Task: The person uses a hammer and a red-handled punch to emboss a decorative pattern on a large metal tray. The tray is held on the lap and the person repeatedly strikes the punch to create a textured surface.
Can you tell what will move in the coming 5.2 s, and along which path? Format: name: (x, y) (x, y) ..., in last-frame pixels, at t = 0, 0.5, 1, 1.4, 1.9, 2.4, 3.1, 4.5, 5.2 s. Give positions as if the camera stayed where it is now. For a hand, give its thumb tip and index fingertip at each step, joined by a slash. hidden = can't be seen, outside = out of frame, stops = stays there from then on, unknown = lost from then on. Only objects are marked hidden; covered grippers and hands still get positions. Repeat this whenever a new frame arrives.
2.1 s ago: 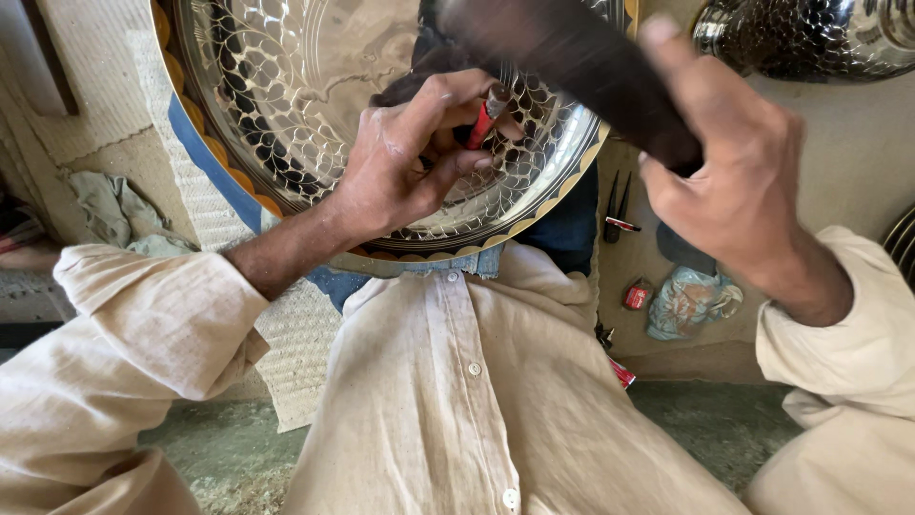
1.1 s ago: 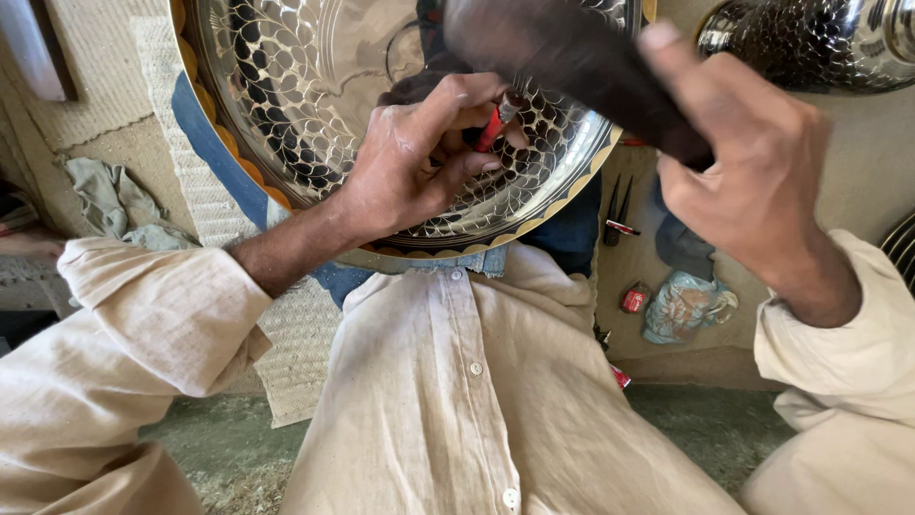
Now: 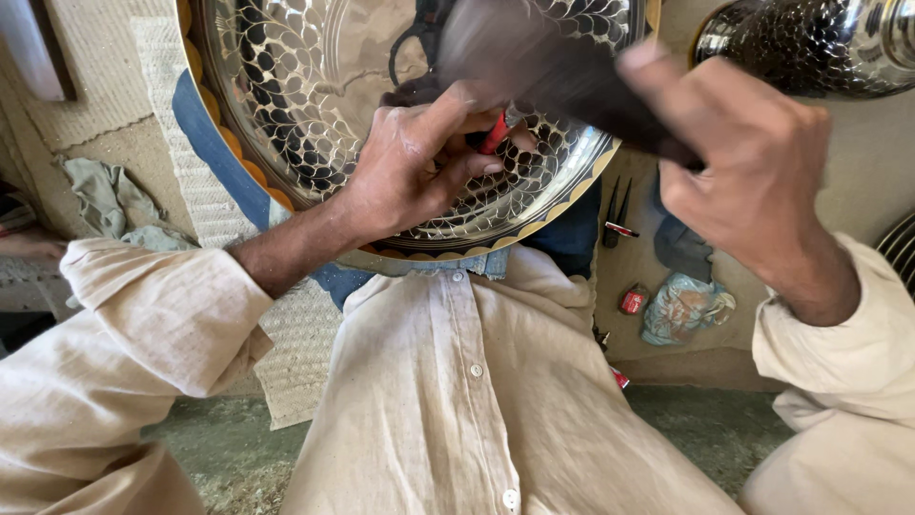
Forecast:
red-handled metal punch: (495, 134) (496, 134) (496, 134) (495, 134) (468, 110) (475, 139) (484, 175) (493, 180) (497, 167)
dark wooden mallet stick: (572, 83) (582, 73) (694, 69) (611, 67) (626, 84) (751, 130) (784, 139) (607, 97) (664, 60)
large round patterned metal tray: (416, 77) (416, 77) (416, 77) (416, 77) (416, 77) (432, 71) (438, 68) (423, 47) (423, 47)
left hand: (497, 162)/(504, 98) (495, 159)/(508, 88) (494, 160)/(510, 92) (498, 164)/(506, 90) (475, 129)/(478, 73) (496, 509)/(506, 506) (489, 211)/(489, 134) (490, 211)/(496, 145) (505, 197)/(492, 125)
right hand: (672, 119)/(697, 32) (663, 141)/(648, 63) (669, 138)/(681, 41) (654, 149)/(667, 45) (630, 174)/(695, 88) (610, 185)/(674, 139) (620, 205)/(689, 151) (661, 186)/(643, 106) (702, 134)/(777, 27)

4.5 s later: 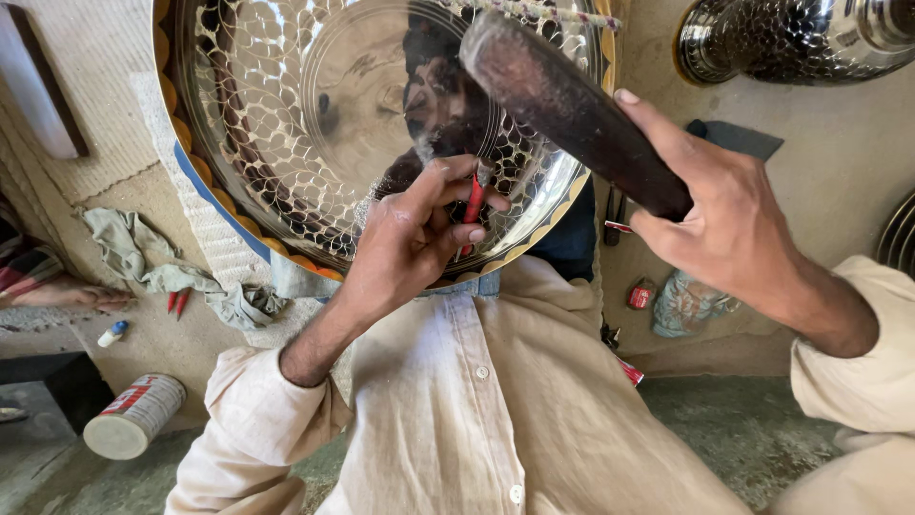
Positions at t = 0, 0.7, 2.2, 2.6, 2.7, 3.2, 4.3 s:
red-handled metal punch: (475, 203) (477, 191) (483, 192) (484, 193) (481, 194) (485, 192) (473, 182)
dark wooden mallet stick: (576, 114) (618, 84) (557, 133) (614, 85) (573, 111) stops
left hand: (475, 232)/(473, 171) (488, 218)/(468, 152) (487, 222)/(471, 151) (487, 225)/(473, 152) (487, 225)/(473, 151) (488, 225)/(477, 148) (489, 210)/(464, 149)
right hand: (640, 194)/(610, 122) (666, 147)/(714, 50) (660, 187)/(601, 95) (649, 183)/(594, 102) (646, 185)/(602, 85) (661, 186)/(596, 114) (687, 157)/(626, 71)

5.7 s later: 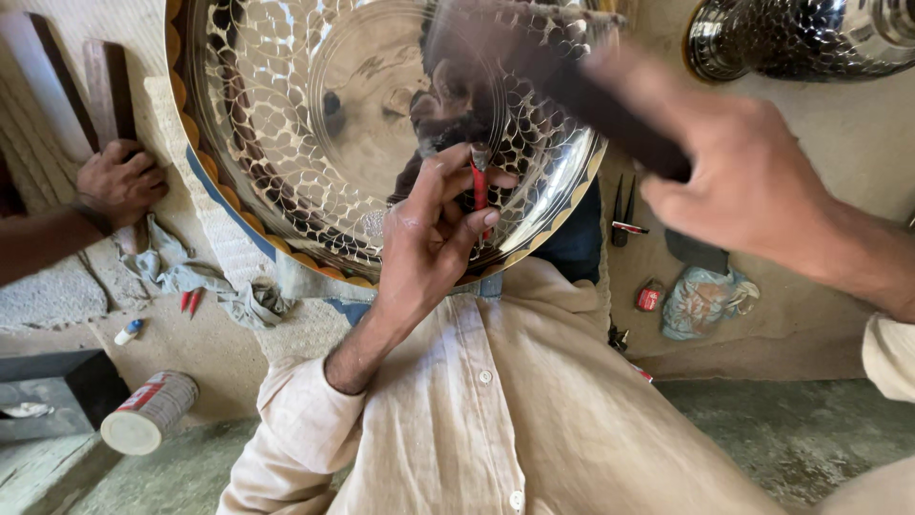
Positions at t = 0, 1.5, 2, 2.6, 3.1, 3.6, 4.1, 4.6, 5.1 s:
red-handled metal punch: (480, 187) (484, 198) (500, 184) (513, 200) (514, 198) (514, 198) (517, 196) (515, 198) (511, 187)
dark wooden mallet stick: (565, 86) (554, 144) (700, 150) (803, 221) (654, 130) (694, 126) (697, 129) (594, 150) (617, 135)
large round patterned metal tray: (392, 99) (392, 99) (392, 120) (391, 139) stops
left hand: (489, 215)/(468, 152) (489, 217)/(476, 157) (506, 220)/(505, 148) (513, 228)/(520, 162) (515, 226)/(522, 160) (513, 224)/(522, 160) (512, 223)/(523, 164) (514, 220)/(529, 165) (518, 214)/(525, 150)
right hand: (658, 178)/(577, 97) (653, 189)/(610, 87) (584, 215)/(629, 184) (706, 232)/outside (655, 205)/(685, 111) (644, 207)/(687, 106) (658, 203)/(689, 124) (669, 189)/(658, 136) (654, 223)/(674, 132)

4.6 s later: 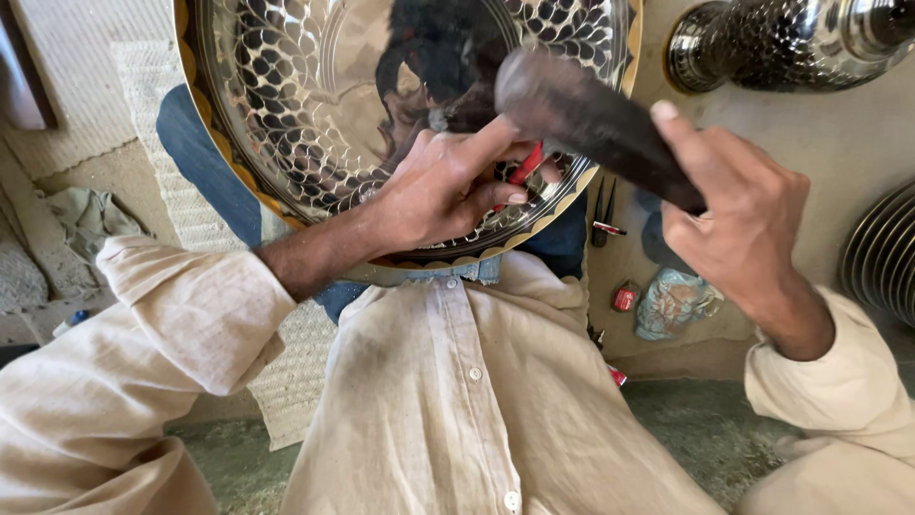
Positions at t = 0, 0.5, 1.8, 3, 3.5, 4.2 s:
dark wooden mallet stick: (600, 126) (623, 113) (659, 112) (610, 125) (664, 98) (713, 88)
right hand: (671, 170)/(671, 108) (653, 205)/(683, 108) (666, 181)/(705, 79) (691, 184)/(682, 109) (675, 160)/(714, 78) (662, 154)/(712, 55)

